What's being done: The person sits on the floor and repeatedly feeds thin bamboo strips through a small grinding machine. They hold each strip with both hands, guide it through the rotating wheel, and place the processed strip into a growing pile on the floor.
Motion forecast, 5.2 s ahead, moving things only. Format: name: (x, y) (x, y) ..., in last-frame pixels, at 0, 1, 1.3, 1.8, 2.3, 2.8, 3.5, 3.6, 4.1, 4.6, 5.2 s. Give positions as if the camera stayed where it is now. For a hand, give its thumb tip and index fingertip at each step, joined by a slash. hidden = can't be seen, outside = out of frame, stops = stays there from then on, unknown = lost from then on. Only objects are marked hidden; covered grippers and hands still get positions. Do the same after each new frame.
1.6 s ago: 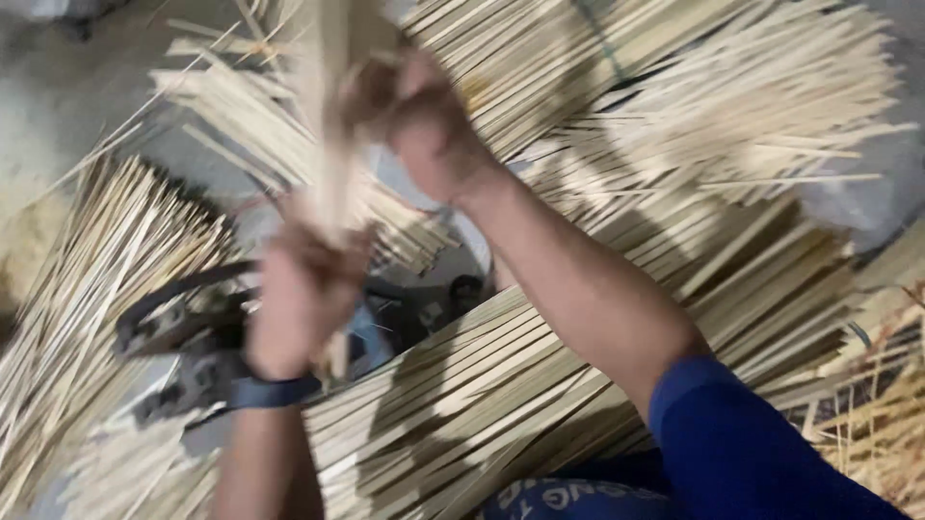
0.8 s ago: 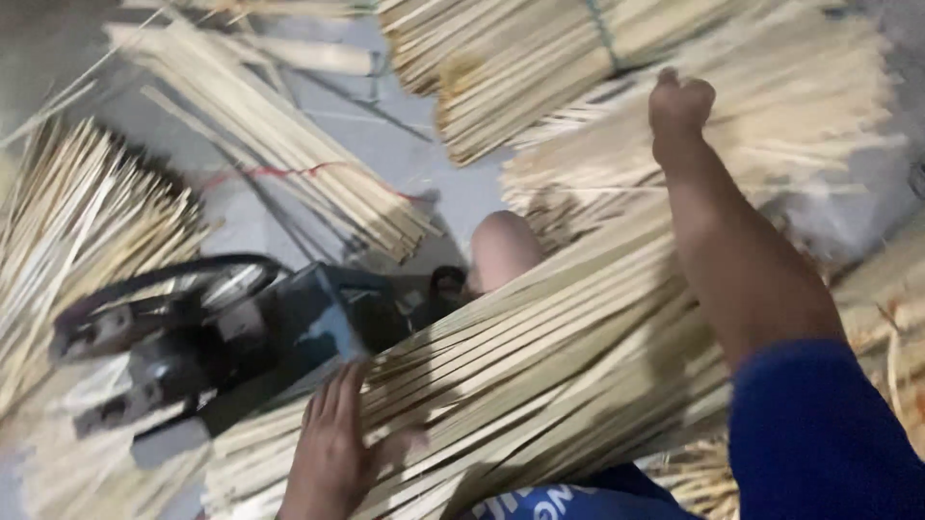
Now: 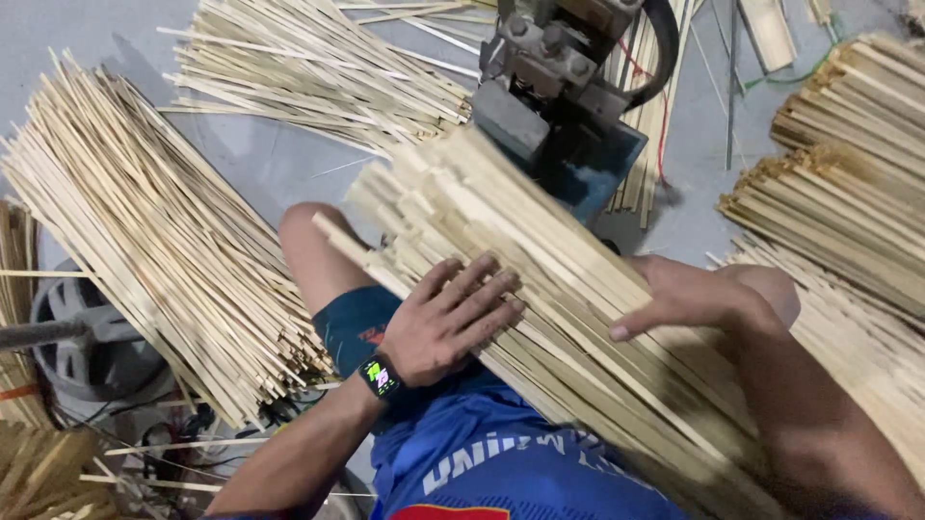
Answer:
large bundle of bamboo strips: (578, 318) (597, 297) stops
thin bamboo strip: hidden (774, 230) (736, 215) (472, 39) outside outside hidden hidden hidden hidden hidden
thin bamboo strip: hidden hidden hidden hidden (823, 274) (476, 41) hidden hidden hidden hidden hidden
thin bamboo strip: hidden hidden hidden hidden hidden hidden (815, 275) (770, 251) (485, 47) outside hidden
left hand: (487, 326)/(525, 295) (384, 6)/(384, 9) outside outside outside outside outside outside outside outside outside
right hand: (614, 338)/(598, 280) (825, 277)/(826, 279) (686, 230)/(695, 208) (651, 268)/(649, 274) (842, 284)/(840, 288) (639, 230)/(652, 219) (846, 291)/(839, 296) (773, 254)/(772, 253) (651, 296)/(646, 287) unknown

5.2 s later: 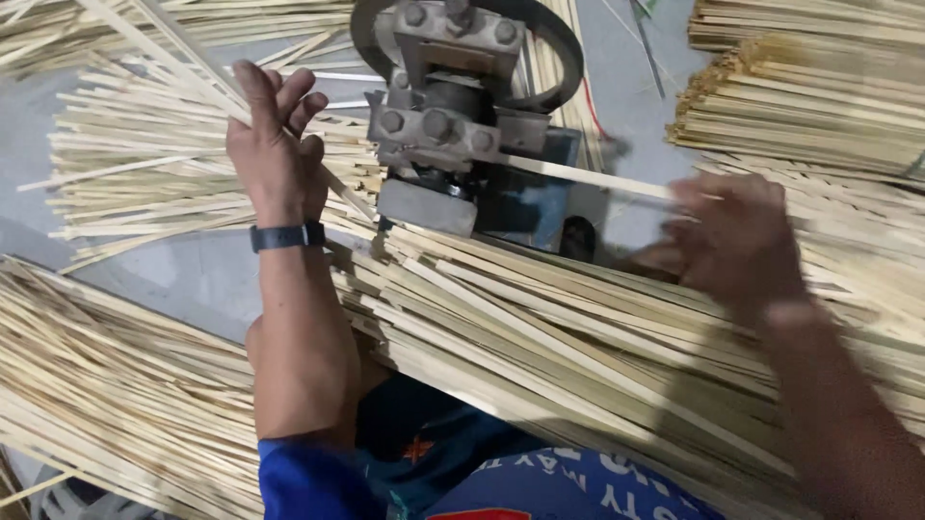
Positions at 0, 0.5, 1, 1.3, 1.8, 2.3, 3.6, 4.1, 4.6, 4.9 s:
bunch of thin bamboo strips: (231, 101) (237, 90) (214, 97) (212, 96) (179, 97) (224, 100) (224, 107) (245, 98) (153, 110) (199, 113)
thin bamboo strip: (708, 199) (330, 115) (165, 90) (164, 86) hidden hidden hidden hidden hidden hidden
thin bamboo strip: hidden hidden (666, 263) (664, 261) (682, 262) (677, 185) hidden hidden hidden hidden
thin bamboo strip: hidden hidden hidden hidden hidden hidden (606, 174) (354, 118) hidden hidden
thin bamboo strip: hidden hidden hidden hidden hidden hidden hidden (667, 255) (634, 177) (379, 131)
left hand: (235, 70)/(275, 88) (240, 67)/(283, 77) (209, 75)/(253, 78) (201, 73)/(245, 78) (174, 83)/(227, 75) (258, 75)/(278, 82) (238, 73)/(262, 79) (257, 67)/(285, 83) (146, 94)/(200, 96) (198, 80)/(229, 81)
right hand: (659, 239)/(675, 200) (619, 314)/(637, 301) (658, 277)/(656, 258) (663, 268)/(648, 251) (697, 260)/(688, 249) (648, 209)/(650, 187) (612, 199)/(608, 183) (654, 261)/(656, 252) (603, 195)/(606, 190) (603, 246)/(611, 231)

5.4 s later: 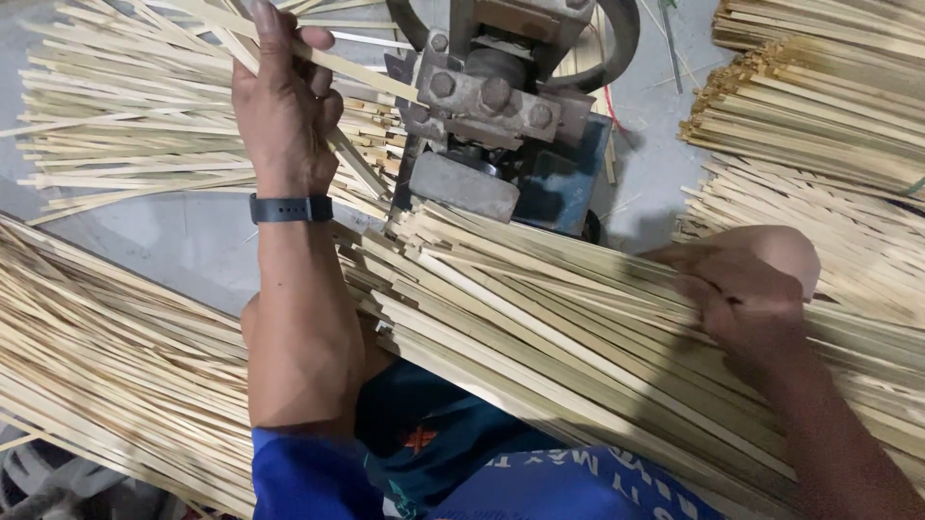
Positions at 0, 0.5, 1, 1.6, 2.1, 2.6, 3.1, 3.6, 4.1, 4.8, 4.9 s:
bunch of thin bamboo strips: (253, 51) (244, 52) (174, 50) (280, 51) (204, 45) (243, 45) (242, 45) (229, 53) (241, 48) (258, 44) (259, 46)
thin bamboo strip: (303, 52) (279, 46) hidden hidden hidden hidden hidden hidden hidden hidden hidden
thin bamboo strip: hidden (721, 287) (783, 225) (437, 99) (248, 54) hidden hidden hidden hidden hidden hidden
thin bamboo strip: hidden hidden hidden hidden (754, 217) (569, 136) (263, 36) hidden hidden hidden hidden
thin bamboo strip: hidden hidden hidden hidden hidden hidden (765, 216) (566, 138) (413, 87) hidden hidden
thin bamboo strip: hidden hidden hidden hidden hidden hidden hidden hidden hidden (425, 86) (399, 80)
thin bamboo strip: hidden hidden hidden hidden hidden hidden hidden hidden hidden (726, 272) (743, 230)
left hand: (259, 9)/(291, 31) (258, 14)/(282, 35) (162, 30)/(217, 26) (295, 14)/(324, 38) (189, 5)/(244, 22) (258, 5)/(286, 30) (244, 14)/(285, 33) (237, 14)/(274, 39) (241, 10)/(276, 25) (265, 7)/(295, 28) (270, 10)/(297, 30)
right hand: (681, 283)/(678, 274) (712, 307)/(726, 281) (790, 245)/(797, 229) (685, 297)/(685, 281) (730, 225)/(729, 206) (690, 265)/(681, 232) (762, 224)/(761, 217) (661, 298)/(661, 262) (741, 227)/(750, 215) (707, 270)/(706, 259) (735, 238)/(739, 231)

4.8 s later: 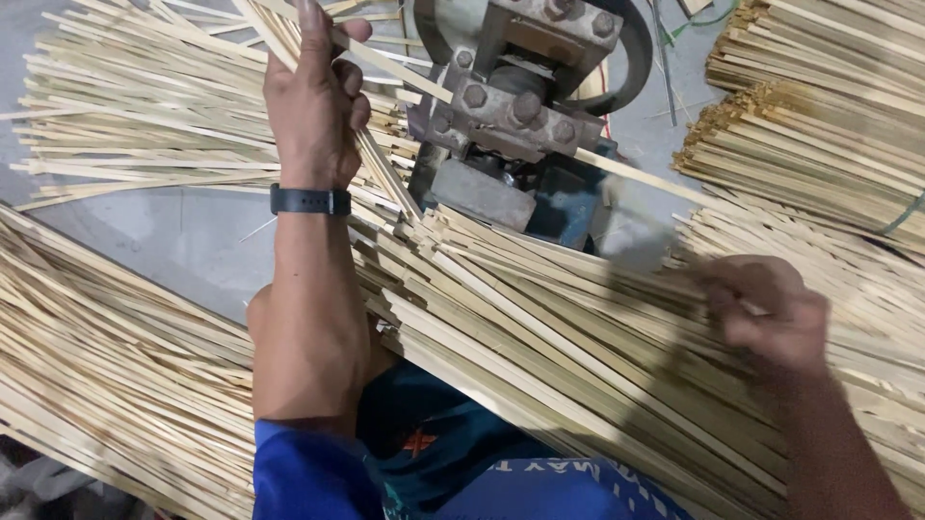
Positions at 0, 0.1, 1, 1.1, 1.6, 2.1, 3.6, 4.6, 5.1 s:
bunch of thin bamboo strips: (289, 46) (290, 48) (279, 38) (292, 38) (228, 34) (262, 29) (252, 11) outside outside
thin bamboo strip: (448, 97) (423, 90) hidden hidden hidden hidden hidden hidden hidden
thin bamboo strip: (723, 289) (740, 250) (449, 103) (436, 92) (265, 34) hidden hidden hidden hidden
thin bamboo strip: hidden hidden hidden hidden (733, 262) (731, 213) hidden hidden hidden
left hand: (302, 12)/(325, 34) (305, 15)/(327, 35) (305, 6)/(318, 27) (318, 7)/(331, 24) (242, 2)/(273, 24) (300, 6)/(297, 16) (328, 26)/(321, 41) (235, 16)/(279, 44) (318, 19)/(319, 39)
right hand: (705, 287)/(705, 275) (732, 257)/(736, 250) (663, 294)/(659, 274) (673, 294)/(668, 279) (731, 271)/(726, 258) (707, 235)/(691, 220) (670, 231)/(663, 211) (703, 242)/(704, 231) (680, 240)/(680, 210)

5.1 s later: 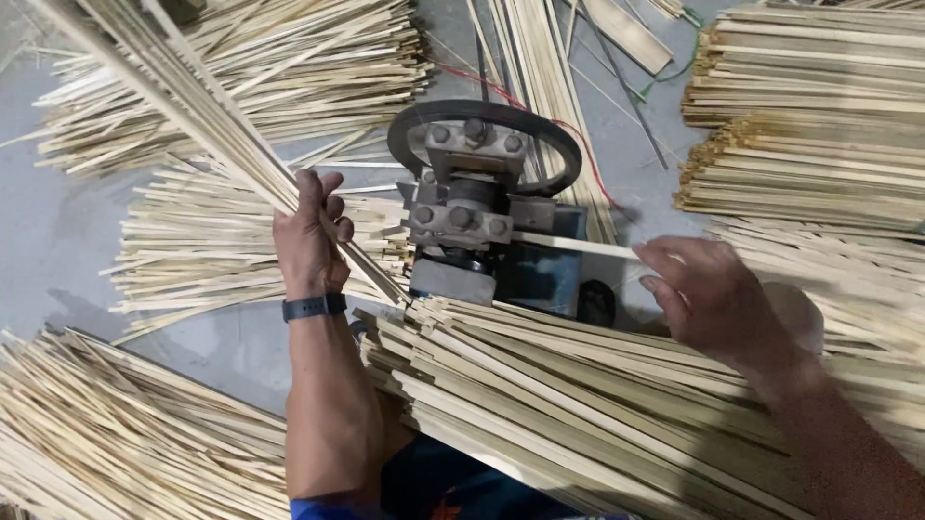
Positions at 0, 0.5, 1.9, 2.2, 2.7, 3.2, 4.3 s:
bunch of thin bamboo strips: (246, 159) (264, 158) (249, 157) (244, 140) (184, 166) (246, 158) (205, 173)
thin bamboo strip: (650, 256) (306, 183) hidden hidden hidden hidden hidden
thin bamboo strip: hidden hidden (518, 233) (287, 180) hidden hidden hidden
thin bamboo strip: hidden hidden hidden (662, 340) (741, 301) (571, 244) hidden
thin bamboo strip: hidden hidden hidden hidden hidden (682, 334) (549, 245)
left hand: (298, 170)/(308, 178) (309, 169)/(320, 178) (291, 169)/(310, 176) (318, 173)/(323, 178) (241, 178)/(268, 178) (306, 175)/(311, 177) (264, 172)/(277, 174)
right hand: (645, 282)/(639, 254) (653, 339)/(653, 336) (649, 321)/(653, 317) (666, 344)/(671, 332) (796, 323)/(782, 314) (661, 324)/(663, 300) (638, 319)/(638, 304)

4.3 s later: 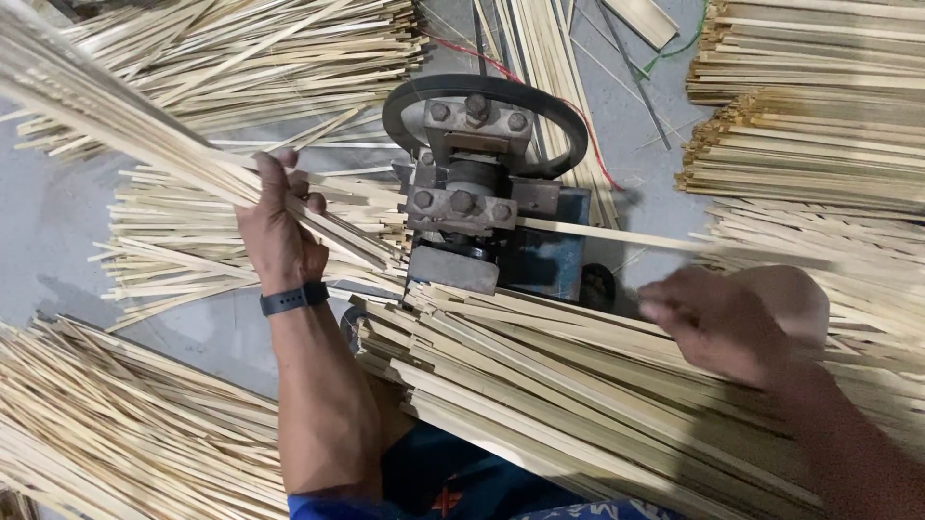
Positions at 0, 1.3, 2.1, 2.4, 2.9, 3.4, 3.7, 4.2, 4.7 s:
bunch of thin bamboo strips: (195, 159) (237, 140) (182, 164) (201, 149) (209, 124) (183, 115) (157, 176) (248, 133) (219, 137)
thin bamboo strip: hidden (668, 323) (799, 266) (773, 262) (408, 207) (122, 169) hidden hidden hidden
thin bamboo strip: hidden hidden hidden hidden hidden (732, 311) (743, 284) (682, 238) (278, 176)
left hand: (256, 156)/(271, 158) (299, 159)/(311, 175) (255, 169)/(278, 182) (294, 172)/(294, 177) (325, 170)/(328, 170) (279, 162)/(299, 163) (224, 173)/(251, 185) (344, 170)/(324, 164) (320, 165)/(317, 165)
right hand: (650, 302)/(649, 287) (660, 319)/(657, 306) (852, 269)/(856, 282) (807, 270)/(818, 269) (679, 329)/(678, 324) (740, 320)/(741, 288) (778, 301)/(768, 290) (682, 264)/(680, 232) (777, 327)/(748, 309)

